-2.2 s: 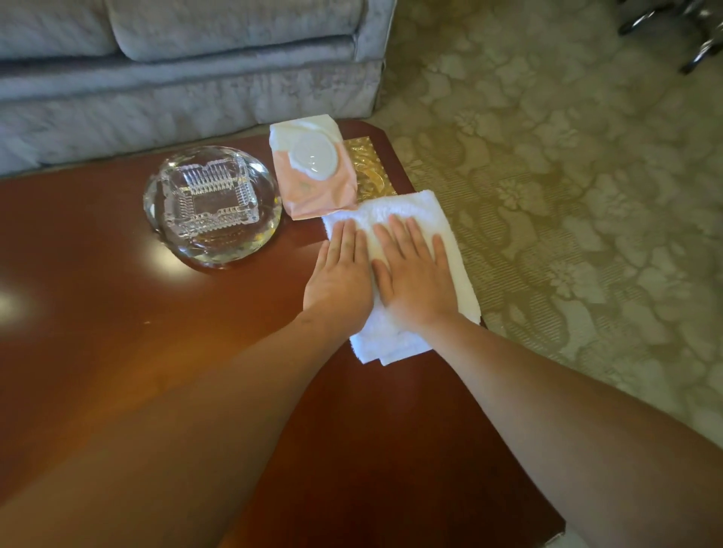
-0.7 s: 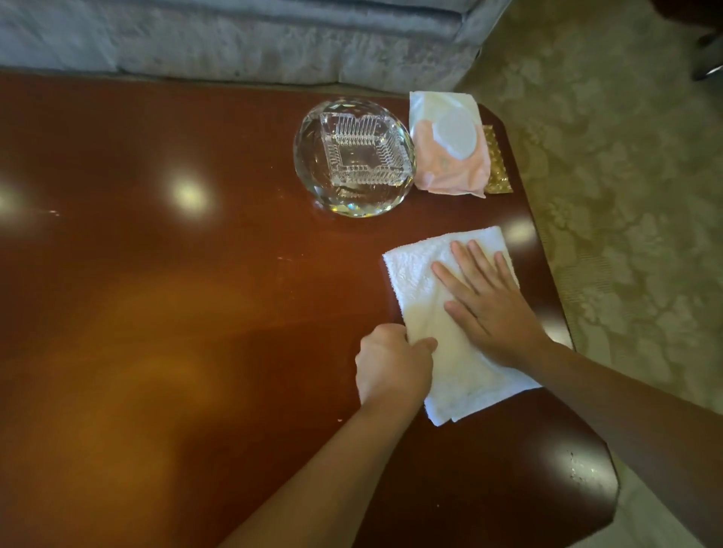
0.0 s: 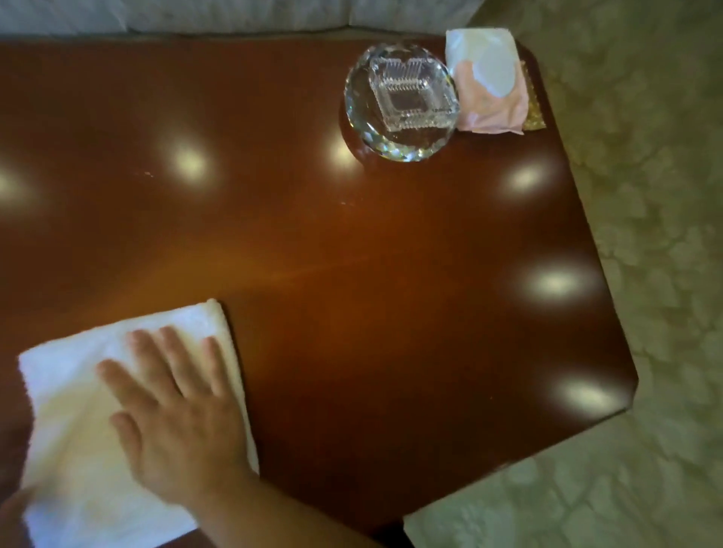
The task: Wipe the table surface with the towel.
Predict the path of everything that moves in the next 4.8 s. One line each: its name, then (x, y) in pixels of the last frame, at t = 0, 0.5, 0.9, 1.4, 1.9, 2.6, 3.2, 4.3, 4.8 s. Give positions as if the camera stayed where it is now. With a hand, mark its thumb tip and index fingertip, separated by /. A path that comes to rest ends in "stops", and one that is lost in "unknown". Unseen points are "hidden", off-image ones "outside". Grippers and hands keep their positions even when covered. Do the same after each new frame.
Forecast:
white folded towel: (136, 435) (357, 396) (578, 369) (528, 373) (337, 356) (292, 220) (265, 132) outside outside
left hand: (81, 480)/(80, 457) (329, 402)/(325, 353) (556, 379)/(558, 336) (494, 386)/(500, 337) (297, 392)/(288, 341) (275, 213)/(250, 174) (238, 105)/(222, 63) outside unknown
right hand: (123, 410)/(114, 357) (376, 374)/(378, 329) (593, 359)/(591, 324) (531, 352)/(522, 317) (340, 331)/(323, 288) (306, 176)/(315, 140) (270, 89)/(287, 57) outside unknown

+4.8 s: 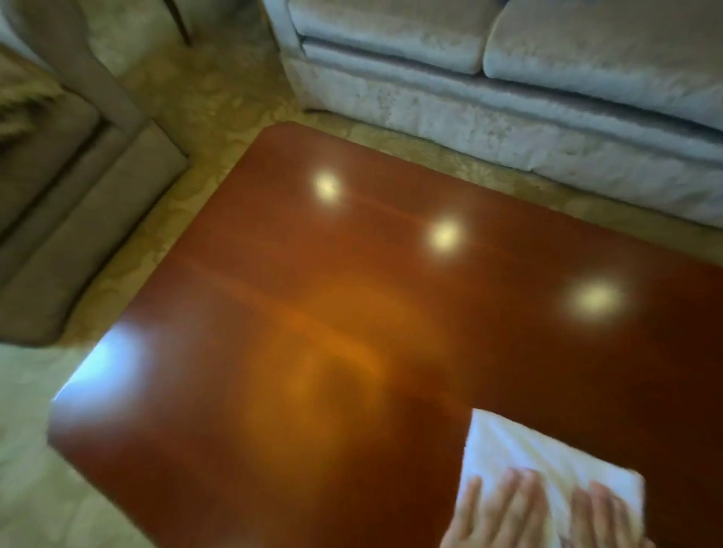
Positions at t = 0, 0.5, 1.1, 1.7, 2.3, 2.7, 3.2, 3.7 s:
white folded towel: (331, 301) (330, 247) (242, 232) (197, 306) (261, 204) (419, 221) (711, 360) outside

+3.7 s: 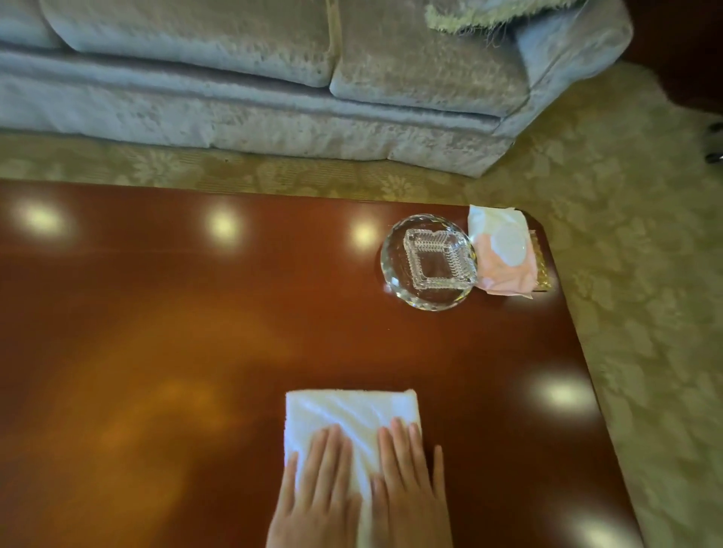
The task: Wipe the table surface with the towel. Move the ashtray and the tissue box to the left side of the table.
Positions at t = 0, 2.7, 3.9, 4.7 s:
white folded towel: (355, 480) (365, 465) stops
pink and white tissue pack: (503, 251) (503, 251) (408, 286) outside
gold foil package: (541, 263) (548, 256) (476, 282) (60, 492)
left hand: (349, 490)/(334, 441) (362, 335)/(359, 318) (404, 298)/(380, 302) outside
right hand: (379, 464)/(383, 427) (552, 246)/(562, 248) (471, 298)/(476, 295) (70, 504)/(95, 475)

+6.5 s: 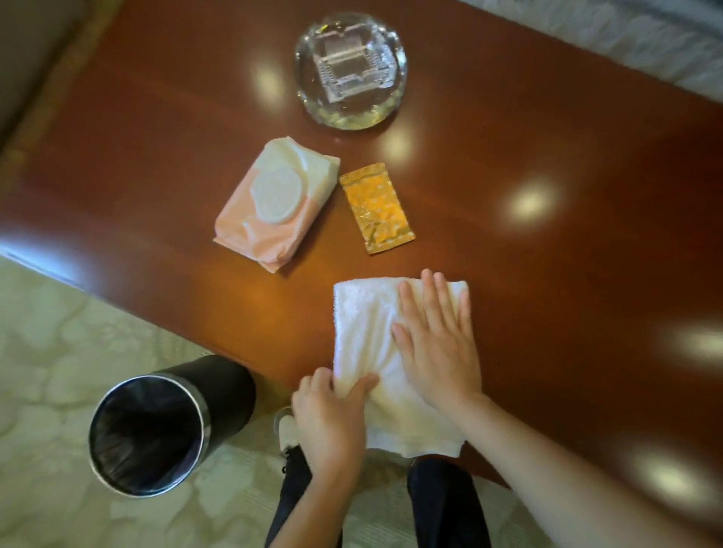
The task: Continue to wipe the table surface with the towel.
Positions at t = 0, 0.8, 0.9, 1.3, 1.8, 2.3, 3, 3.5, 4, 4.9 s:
white folded towel: (400, 366) (260, 350) (282, 350) (521, 349) (581, 331) (650, 236) (553, 185) (525, 148) (701, 165) outside
left hand: (372, 372)/(346, 395) (242, 369)/(234, 359) (259, 363)/(254, 355) (486, 345)/(465, 307) (590, 329)/(589, 294) (678, 215)/(677, 180) (565, 156)/(574, 124) (532, 114)/(538, 81) outside outside
right hand: (400, 320)/(410, 282) (276, 326)/(289, 287) (301, 325)/(315, 287) (571, 321)/(590, 296) (630, 321)/(638, 296) (705, 222)/(712, 198) (584, 172)/(597, 152) (553, 130)/(563, 102) outside outside

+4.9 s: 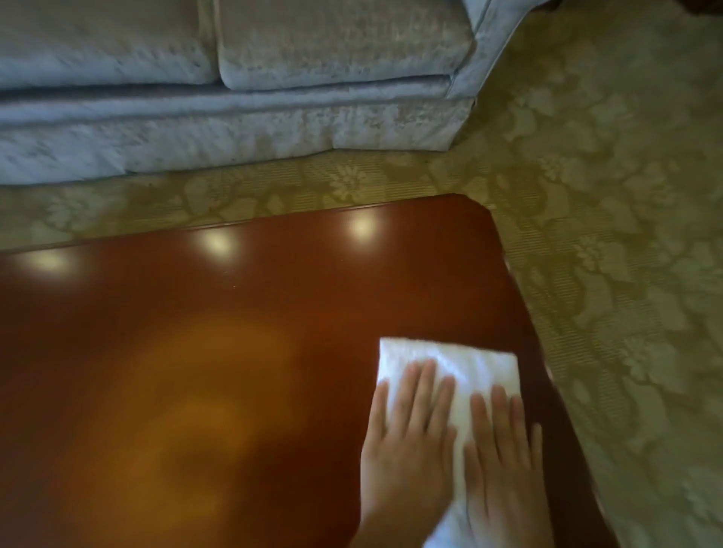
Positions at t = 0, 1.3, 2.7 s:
white folded towel: (452, 446) (446, 396) outside
left hand: (443, 431)/(437, 381) (434, 377)/(426, 332) (123, 448)/(116, 394)
right hand: (478, 443)/(485, 396) (472, 391)/(481, 351) (180, 452)/(180, 395)

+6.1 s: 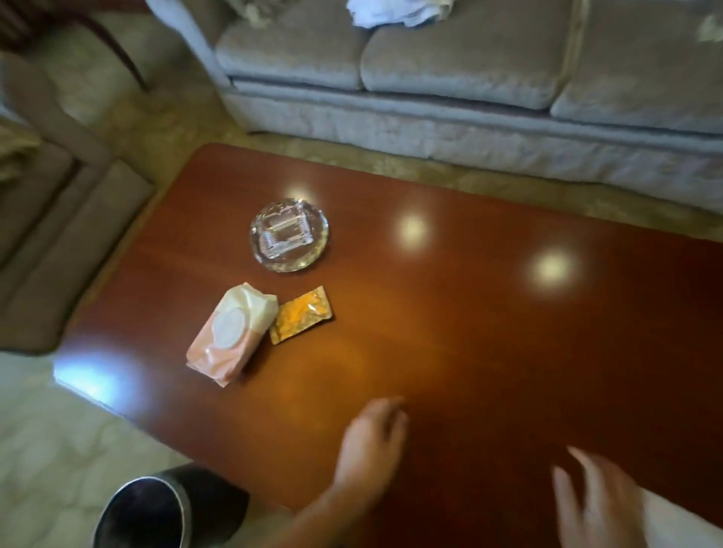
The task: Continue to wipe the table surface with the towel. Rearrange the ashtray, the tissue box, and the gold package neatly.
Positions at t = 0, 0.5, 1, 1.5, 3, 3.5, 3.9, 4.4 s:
round glass ashtray: (289, 235) (289, 235) (289, 235) (283, 232) (286, 230) (272, 212) stops
square glass ashtray: (286, 230) (286, 230) (286, 230) (282, 230) (219, 208) (220, 218) (203, 210) (203, 210)
gold foil package: (300, 314) (300, 316) (312, 333) stops
left hand: (406, 417)/(408, 403) (248, 351)/(204, 303) (247, 342)/(208, 289) (251, 339)/(209, 295) (201, 208)/(200, 204) (200, 215)/(197, 214) (244, 310)/(227, 276) (241, 343)/(225, 289)
right hand: (554, 446)/(565, 454) (300, 300)/(325, 294) (313, 255)/(330, 252) (308, 228)/(306, 231) (312, 236)/(322, 243) (299, 217)/(310, 227) (306, 312)/(334, 290) (315, 332)/(321, 323)

